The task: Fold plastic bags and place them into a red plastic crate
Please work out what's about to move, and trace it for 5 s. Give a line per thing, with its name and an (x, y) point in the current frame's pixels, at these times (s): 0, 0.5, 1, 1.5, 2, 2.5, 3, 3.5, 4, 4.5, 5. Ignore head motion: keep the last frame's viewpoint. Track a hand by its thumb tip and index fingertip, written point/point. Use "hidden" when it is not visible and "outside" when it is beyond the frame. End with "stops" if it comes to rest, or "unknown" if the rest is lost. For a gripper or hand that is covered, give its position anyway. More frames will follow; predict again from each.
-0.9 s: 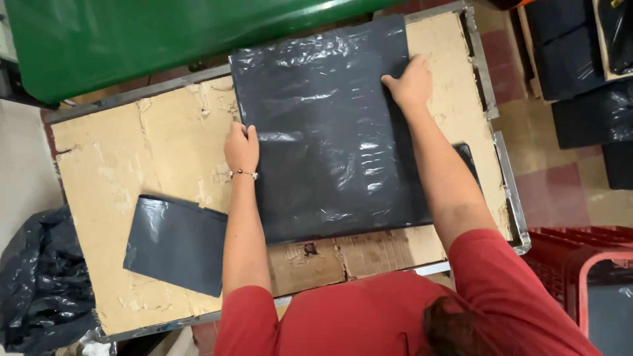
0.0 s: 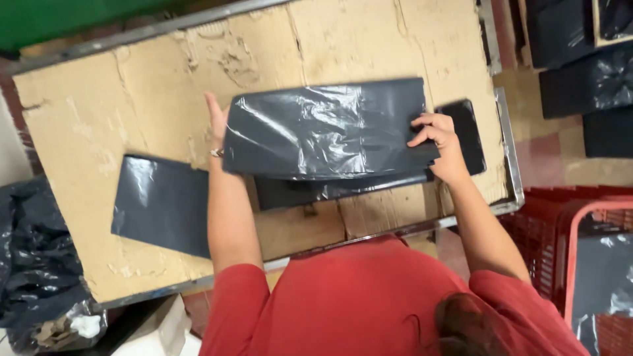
black plastic bag: (328, 136) (339, 143) (345, 145) (375, 160) (390, 155) (291, 215) (171, 202) (168, 203) (201, 251) (558, 290) (582, 277)
left hand: (250, 99)/(254, 101) (259, 134)/(235, 111) (307, 210)/(300, 212) (343, 122)/(349, 163) (356, 132)/(339, 123) (223, 274)/(207, 265) (123, 195)/(115, 200) (154, 207)/(112, 190) (176, 233)/(167, 223) (506, 354)/(534, 320) (468, 298)/(474, 276)
right hand: (406, 147)/(409, 145) (420, 154)/(416, 157) (339, 217)/(325, 181) (388, 219)/(379, 224) (414, 193)/(407, 197) (293, 193)/(303, 173) (208, 214)/(211, 200) (186, 264)/(159, 245) (210, 253)/(225, 206) (571, 332)/(577, 319) (588, 299)/(586, 296)

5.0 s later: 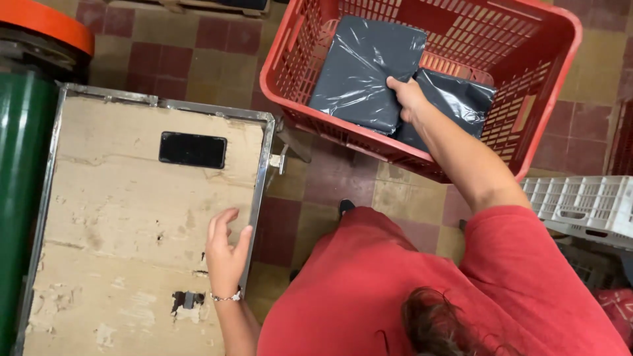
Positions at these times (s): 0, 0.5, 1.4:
left hand: (247, 227)/(237, 211) (220, 275)/(212, 262) outside
right hand: (386, 78)/(390, 75) (387, 103)/(411, 83) (167, 292)/(160, 271)

